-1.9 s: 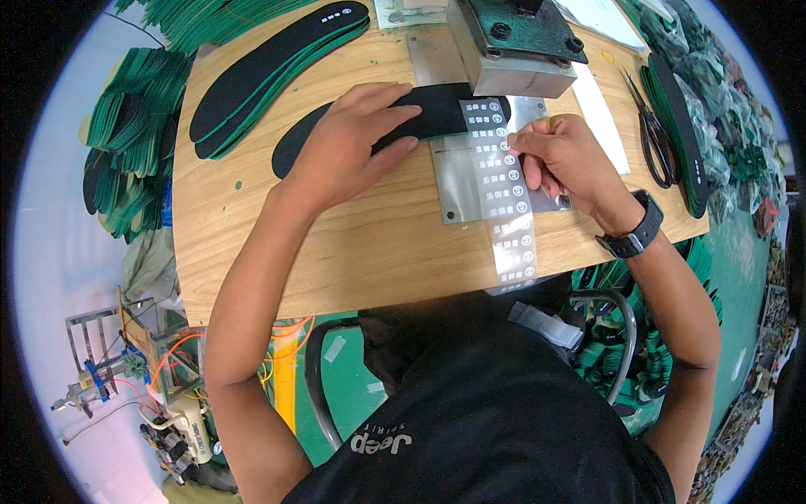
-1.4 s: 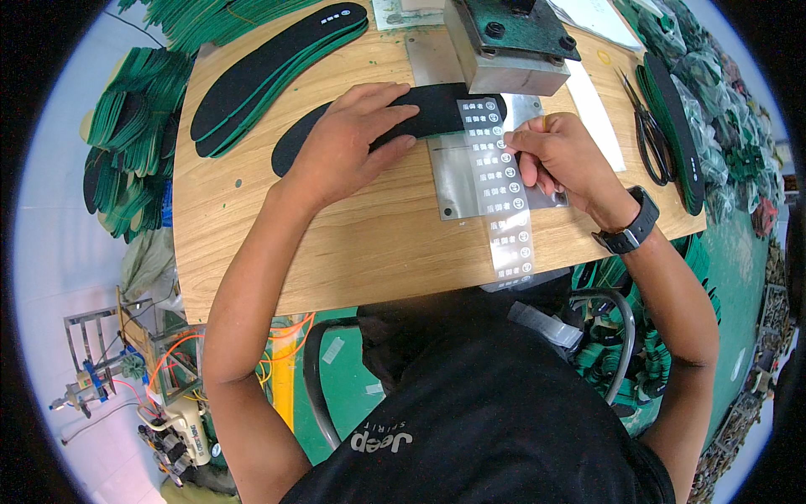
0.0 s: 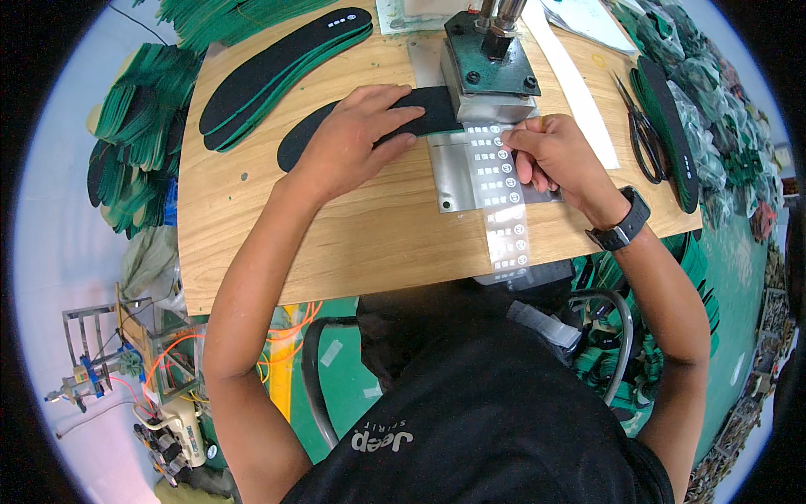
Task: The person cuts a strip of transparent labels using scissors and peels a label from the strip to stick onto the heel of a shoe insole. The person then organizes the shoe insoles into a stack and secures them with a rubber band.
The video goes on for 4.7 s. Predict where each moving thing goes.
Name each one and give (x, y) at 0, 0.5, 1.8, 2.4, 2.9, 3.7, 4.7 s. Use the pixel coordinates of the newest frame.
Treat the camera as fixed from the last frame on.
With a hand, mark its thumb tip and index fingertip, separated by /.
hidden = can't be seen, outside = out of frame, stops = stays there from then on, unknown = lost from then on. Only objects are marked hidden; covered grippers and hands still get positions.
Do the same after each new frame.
black insole: (403, 118) (405, 116) (398, 179) (393, 228) (388, 229) stops
transparent label strip: (499, 189) (502, 190) (585, 180) stops
black scissors: (640, 129) (640, 129) (648, 163) (512, 327) (534, 319) (526, 321) (518, 317)
left hand: (405, 139)/(418, 108) (402, 143)/(426, 123) (411, 193)/(407, 154) (427, 250)/(438, 202) (431, 250)/(440, 202) (428, 256)/(440, 207) (427, 257)/(442, 212)
right hand: (507, 136)/(512, 154) (513, 141)/(515, 156) (643, 109)/(647, 102) (486, 287)/(459, 252) (512, 272)/(491, 236) (510, 270)/(493, 230) (500, 266)/(487, 232)

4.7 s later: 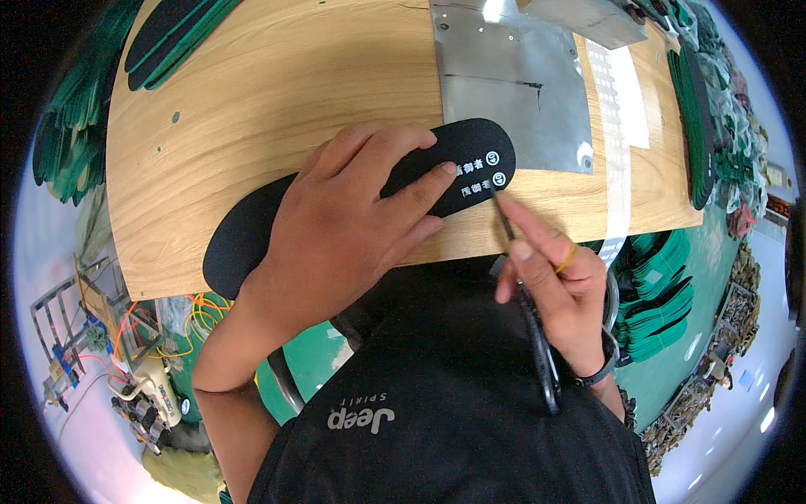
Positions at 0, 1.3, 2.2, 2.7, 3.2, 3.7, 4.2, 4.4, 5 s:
black scissors: (528, 309) (509, 320) (499, 328) (512, 314) (496, 330) (509, 323) (492, 331) (507, 322) (501, 327)
right hand: (518, 248)/(503, 200) (489, 272)/(469, 226) (486, 269)/(466, 221) (504, 260)/(491, 211) (481, 276)/(465, 226) (501, 259)/(485, 210) (482, 271)/(468, 223) (500, 266)/(488, 220) (491, 263)/(480, 214)

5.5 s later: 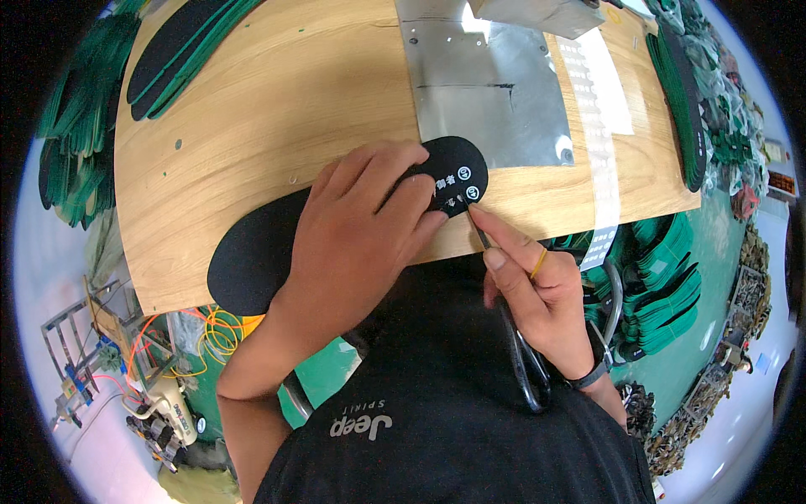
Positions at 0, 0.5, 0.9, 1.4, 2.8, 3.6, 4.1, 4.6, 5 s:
black scissors: (505, 315) (511, 310) (505, 316) (488, 327) (497, 321) (499, 321) (511, 315) (520, 313) (504, 318)
left hand: (430, 216)/(429, 180) (428, 227)/(433, 181) (428, 230)/(434, 181) (423, 235)/(435, 187) (429, 235)/(442, 190) (427, 239)/(442, 192) (426, 241)/(441, 194) (427, 243)/(438, 195) (420, 245)/(434, 199)
right hand: (495, 254)/(480, 207) (497, 253)/(481, 208) (491, 262)/(475, 217) (474, 276)/(451, 234) (486, 271)/(468, 224) (486, 267)/(472, 219) (499, 260)/(480, 218) (509, 257)/(499, 210) (493, 277)/(474, 232)

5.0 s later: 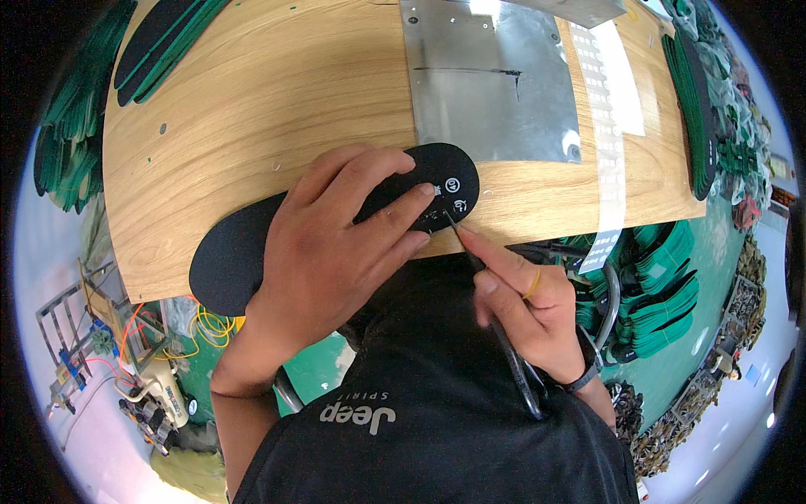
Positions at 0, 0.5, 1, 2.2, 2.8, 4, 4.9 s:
right hand: (487, 278)/(469, 229) (500, 258)/(485, 208) (495, 275)/(478, 226) (497, 271)/(483, 218) (494, 269)/(479, 218) (492, 270)/(476, 222) (481, 270)/(461, 221)

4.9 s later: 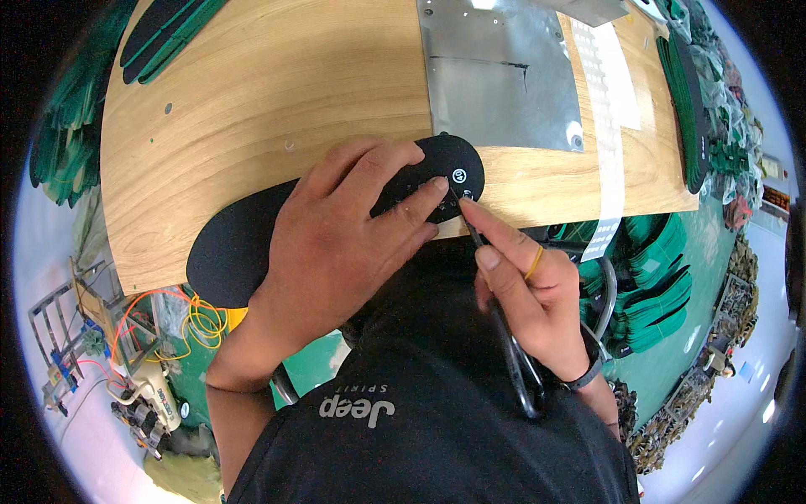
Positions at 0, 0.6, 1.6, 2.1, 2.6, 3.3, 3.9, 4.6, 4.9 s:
black insole: (340, 205) (342, 203) (341, 204) (331, 210) (346, 210) (338, 214) (325, 222) (183, 167) outside
black scissors: (497, 315) (497, 321) (501, 318) (513, 319) (505, 316) (510, 320) (571, 307) (650, 274) (683, 164)
left hand: (418, 234)/(444, 184) (418, 234)/(443, 184) (417, 234)/(442, 184) (422, 235)/(446, 185) (416, 231)/(435, 186) (403, 229)/(428, 173) (347, 214)/(385, 126) (199, 127)/(192, 109) unknown
right hand: (492, 255)/(471, 208) (488, 261)/(468, 213) (488, 262)/(470, 214) (495, 264)/(478, 215) (488, 262)/(473, 213) (502, 248)/(490, 198) (586, 243)/(585, 190) (656, 211)/(662, 165) (671, 114)/(671, 81)

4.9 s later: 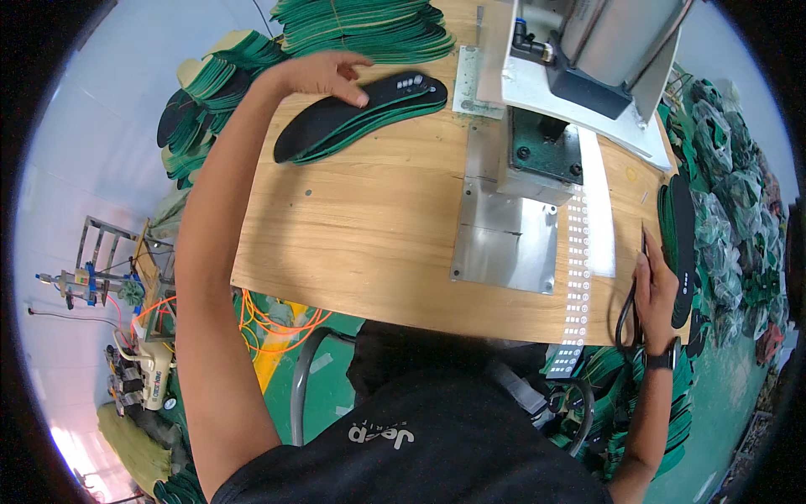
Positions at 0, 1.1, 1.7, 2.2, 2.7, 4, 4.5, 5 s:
black scissors: (635, 297) (640, 276) stops
stack of black and green insoles: (359, 126) (352, 131) (308, 165) (227, 328) (271, 228) (244, 354) (383, 452) (335, 461)
stack of black and green insoles: (678, 246) (672, 241) (751, 235) (274, 279) (318, 258) (284, 390) (381, 477) (410, 470)
left hand: (363, 99)/(365, 63) (331, 140)/(333, 105) (266, 155)/(263, 114) (270, 275)/(254, 257) (246, 263)/(249, 189) (240, 252)/(270, 220) (329, 327)/(369, 298) (416, 373)/(423, 358)
right hand: (641, 259)/(645, 230) (670, 253)/(687, 239) (744, 272)/(741, 237) (322, 329)/(300, 227) (367, 261)/(346, 166) (326, 417)/(268, 303) (431, 501)/(395, 408) (472, 495)/(378, 415)

